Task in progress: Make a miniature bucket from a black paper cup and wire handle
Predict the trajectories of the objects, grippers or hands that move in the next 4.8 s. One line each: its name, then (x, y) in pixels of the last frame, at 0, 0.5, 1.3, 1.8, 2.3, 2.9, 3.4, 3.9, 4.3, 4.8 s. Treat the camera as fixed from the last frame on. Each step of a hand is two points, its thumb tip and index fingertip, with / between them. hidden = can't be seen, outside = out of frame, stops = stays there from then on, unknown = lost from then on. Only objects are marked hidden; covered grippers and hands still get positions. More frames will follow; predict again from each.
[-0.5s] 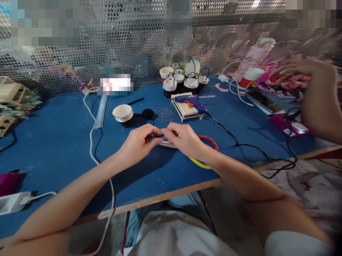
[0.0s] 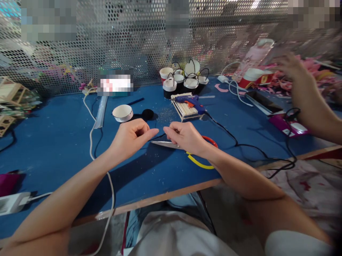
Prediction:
thin black wire: (161, 135) (161, 132) (161, 134) (157, 135) (150, 131) (150, 128) (147, 128) (147, 123) stops
scissors with red and yellow handles: (189, 149) (189, 149) (189, 149) (189, 149) (186, 147) (188, 149) (200, 140) (193, 133) (188, 131) (184, 131)
left hand: (157, 132)/(146, 139) (160, 134)/(159, 137) (151, 124)/(148, 133) (157, 128)/(154, 130) (153, 126)/(150, 122) (147, 125)/(148, 123) (140, 123)/(142, 124) (136, 120)/(137, 121) (137, 119)/(138, 122) (138, 122)/(139, 125)
right hand: (165, 128)/(172, 140) (165, 125)/(166, 137) (157, 138)/(164, 139) (157, 137)/(160, 130) (180, 141)/(178, 136) (198, 156)/(187, 141) (199, 148)/(194, 143) (185, 147)/(186, 131) (181, 144)/(186, 128) (178, 142)/(184, 125)

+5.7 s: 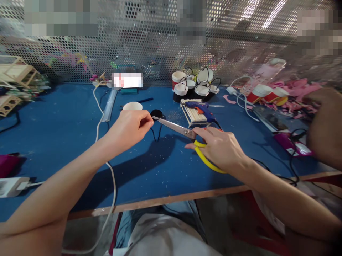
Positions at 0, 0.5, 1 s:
thin black wire: (157, 134) (162, 131) (166, 134)
scissors with red and yellow handles: (194, 138) (184, 151) (185, 152)
left hand: (153, 123)/(151, 127) (159, 124)/(156, 129) (169, 137)/(165, 141)
right hand: (187, 145)/(194, 132) (189, 157)/(181, 145) (170, 132)/(170, 136)

